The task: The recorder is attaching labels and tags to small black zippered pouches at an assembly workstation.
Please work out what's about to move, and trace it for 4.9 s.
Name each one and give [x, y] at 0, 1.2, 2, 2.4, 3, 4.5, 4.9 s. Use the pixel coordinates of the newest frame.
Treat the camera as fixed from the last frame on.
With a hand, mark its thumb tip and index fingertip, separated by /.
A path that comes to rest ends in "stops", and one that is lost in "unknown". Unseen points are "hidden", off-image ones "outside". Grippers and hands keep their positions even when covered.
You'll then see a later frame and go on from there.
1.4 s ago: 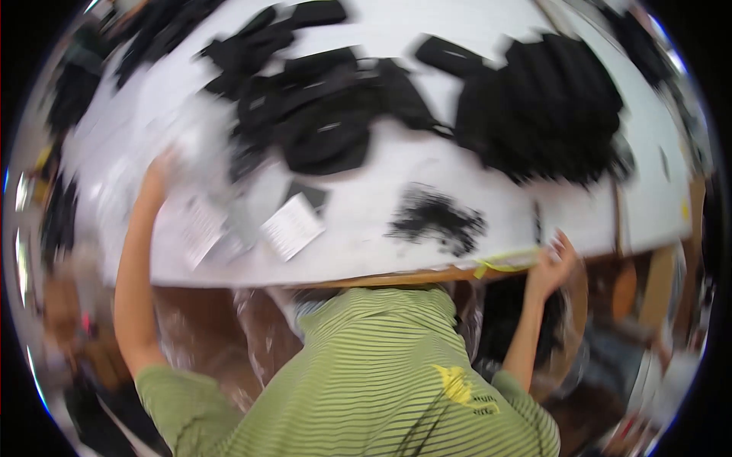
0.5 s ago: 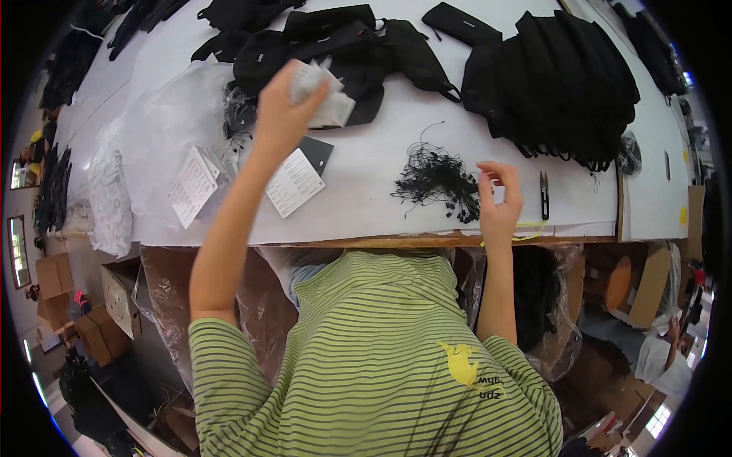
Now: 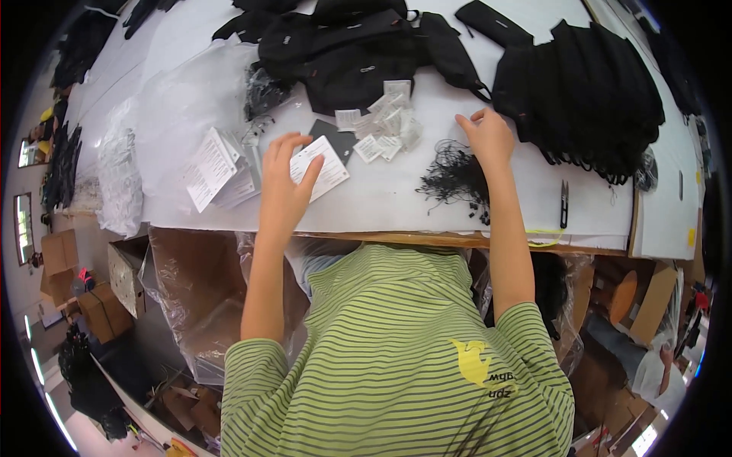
black and white hang tag cards: [319, 168] [305, 181] [359, 215] [358, 219] [375, 230] hidden [419, 177]
black zippered pouch: [360, 82] [360, 82] [360, 82] [360, 82] [360, 82] [397, 109] [411, 111]
black tag string fastener: hidden [455, 137] [400, 200] [387, 199] [385, 206] [403, 171] [396, 166]
left hand: [320, 159]/[310, 141] [291, 182]/[284, 188] [376, 205]/[364, 196] [375, 221]/[367, 210] [375, 204]/[379, 201] [395, 172]/[400, 162] [354, 170]/[361, 169]
right hand: [463, 122]/[474, 125] [462, 139]/[456, 141] [391, 200]/[397, 191] [392, 203]/[395, 193] [396, 214]/[398, 205] [409, 183]/[411, 176] [444, 173]/[454, 167]

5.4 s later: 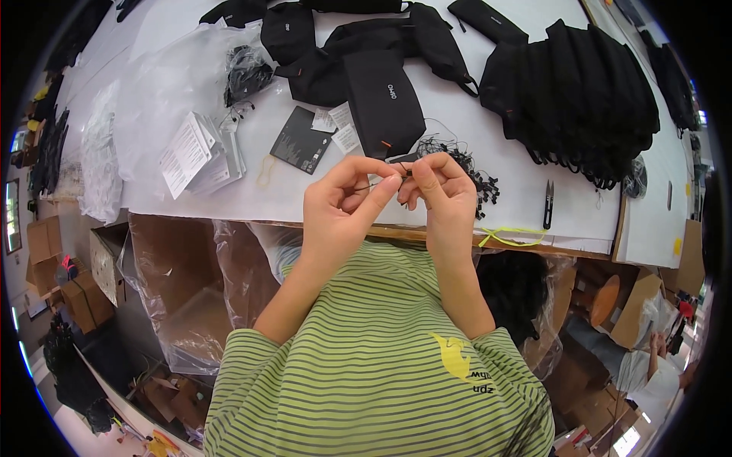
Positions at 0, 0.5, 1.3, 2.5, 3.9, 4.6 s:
black and white hang tag cards: [403, 166] [399, 191] [410, 202] [460, 271] [494, 186] [427, 142]
black zippered pouch: [384, 103] [382, 102] [379, 114] [379, 187] [314, 177] [359, 255]
black tag string fastener: [395, 177] [393, 177] hidden hidden [400, 179] [423, 203]
left hand: [392, 182]/[390, 175] [393, 182]/[390, 175] [410, 226]/[406, 218] [356, 204]/[374, 186] [297, 187]/[293, 174] [352, 269]/[344, 255]
right hand: [416, 163]/[413, 170] [418, 162]/[407, 168] [385, 147]/[399, 120] [407, 189]/[404, 178] [497, 191]/[497, 185] [443, 141]/[426, 163]

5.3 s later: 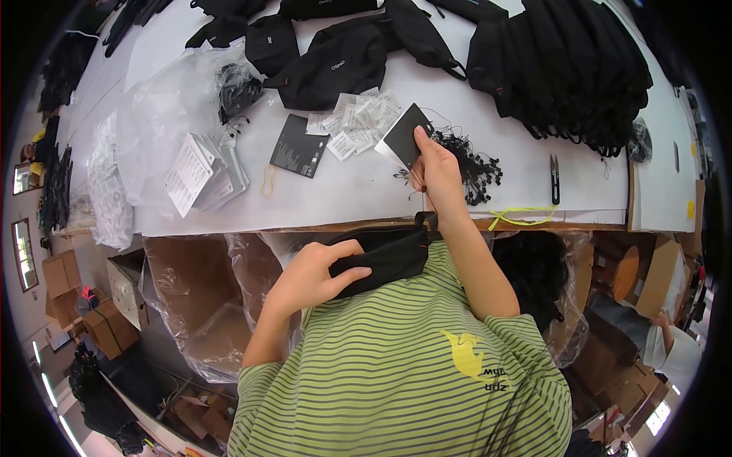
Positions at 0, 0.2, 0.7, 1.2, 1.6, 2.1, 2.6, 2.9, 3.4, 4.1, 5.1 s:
black zippered pouch: [372, 258] [373, 256] [384, 246] [380, 224] [375, 213] [350, 179] [322, 166] [326, 166] [377, 199] [312, 161] [385, 224]
small white desiccant packet: hidden hidden [318, 126] [326, 132] [328, 144] [370, 188] hidden hidden hidden hidden hidden
left hand: [365, 272]/[358, 258] [364, 270]/[357, 255] [377, 226]/[373, 214] [339, 152]/[330, 134] [336, 142]/[320, 135] [330, 179]/[301, 145] [340, 183]/[328, 163] [333, 179]/[318, 157] [388, 214]/[376, 186] [294, 160]/[308, 148] [326, 205]/[333, 201]
right hand: [419, 128]/[414, 158] [402, 150]/[411, 166] [404, 262]/[411, 247] [421, 245]/[424, 232] [419, 239]/[424, 227] [400, 218]/[403, 204] [377, 217]/[389, 199] [411, 187]/[400, 197] [417, 147]/[425, 122] [387, 216]/[392, 193] [428, 213]/[422, 199]

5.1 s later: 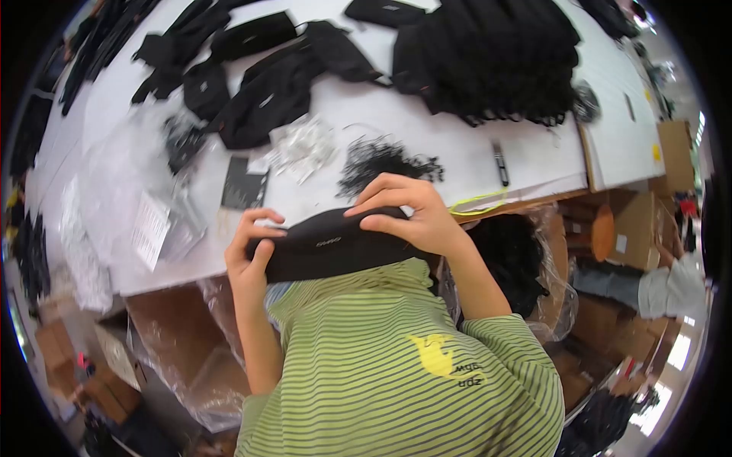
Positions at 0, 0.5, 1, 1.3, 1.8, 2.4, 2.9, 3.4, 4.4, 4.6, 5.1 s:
black and white hang tag cards: [244, 184] [244, 184] [244, 184] [249, 183] [250, 187] [246, 198] [294, 212] [287, 228] [327, 255] [325, 246] hidden
black zippered pouch: [332, 244] [643, 73] [554, 64] [565, 69] hidden hidden hidden hidden hidden hidden hidden
black zippered pouch: [267, 105] [267, 105] [267, 105] [267, 105] [267, 105] [267, 105] [267, 105] [267, 105] [267, 105] [265, 107] [274, 188]
black tag string fastener: hidden hidden hidden hidden hidden [384, 99] [283, 197] [305, 214] [306, 204] [320, 198] [325, 212]
left hand: [272, 238]/[280, 232] [231, 225]/[254, 222] [246, 213]/[258, 212] [259, 182]/[237, 159] [268, 199]/[219, 187] [237, 214]/[239, 207] [301, 225]/[275, 181] [296, 219]/[276, 200] [291, 204]/[291, 197] [223, 145]/[215, 133] [311, 230]/[300, 226]
right hand: [368, 226]/[359, 214] [637, 88]/[653, 95] [570, 54]/[569, 52] [582, 88]/[587, 85] [360, 125]/[364, 115] [387, 108]/[387, 110] [288, 196]/[288, 197] [295, 215]/[297, 206] [313, 208]/[318, 218] [327, 207]/[327, 216] [330, 229]/[330, 224]

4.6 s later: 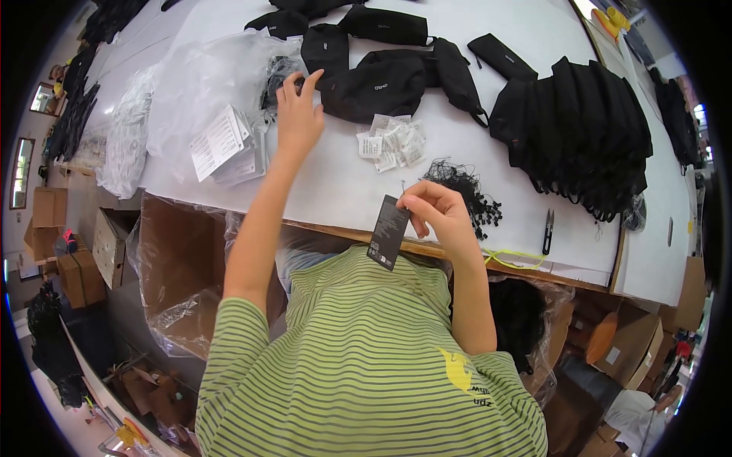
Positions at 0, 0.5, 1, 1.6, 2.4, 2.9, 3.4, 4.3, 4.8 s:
black and white hang tag cards: [388, 232] hidden hidden [408, 235] [407, 241] [405, 249] [406, 249] [412, 263] [431, 264]
black zippered pouch: [375, 90] [360, 162] [359, 172] [360, 178] [360, 178] [357, 180] [357, 179] [361, 178] [389, 203]
black tag string fastener: [404, 189] [399, 203] [382, 214] [403, 218] [400, 221] [397, 226] [396, 228] hidden hidden
left hand: [325, 103]/[324, 89] [380, 213]/[372, 205] [372, 218]/[374, 209] [385, 227]/[389, 226] [387, 229]/[391, 226] [388, 233]/[390, 233] [388, 232]/[392, 231] [411, 282]/[411, 271] [368, 220]/[372, 202]
right hand: [406, 198]/[402, 206] [398, 219]/[399, 216] [390, 226]/[391, 214] [422, 215]/[423, 215] [407, 212]/[400, 218] [402, 217]/[397, 221] [401, 217]/[397, 221] [358, 212]/[368, 198] [405, 208]/[406, 200]

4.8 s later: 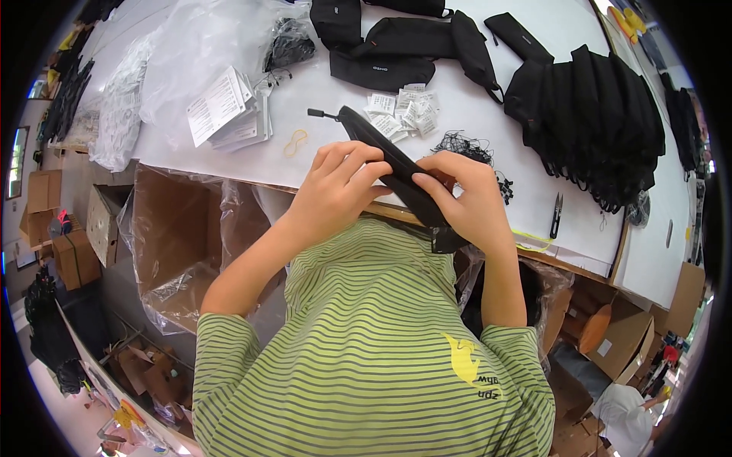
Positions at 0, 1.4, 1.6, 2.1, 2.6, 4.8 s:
black and white hang tag cards: [446, 241] [485, 181] [491, 175] [429, 150] [439, 138] hidden
black zippered pouch: [400, 174] [328, 135] [323, 150] [361, 194] [356, 202] [355, 128]
black tag string fastener: hidden [430, 150] [423, 161] [433, 186] [432, 181] hidden
left hand: [378, 191]/[385, 172] [318, 163]/[309, 157] [310, 175]/[303, 165] [351, 221]/[344, 210] [347, 228]/[344, 216] [344, 141]/[345, 120]
right hand: [420, 179]/[421, 171] [472, 181]/[468, 175] [489, 183]/[484, 178] [445, 146]/[429, 156] [444, 136]/[439, 160] [453, 201]/[445, 192]

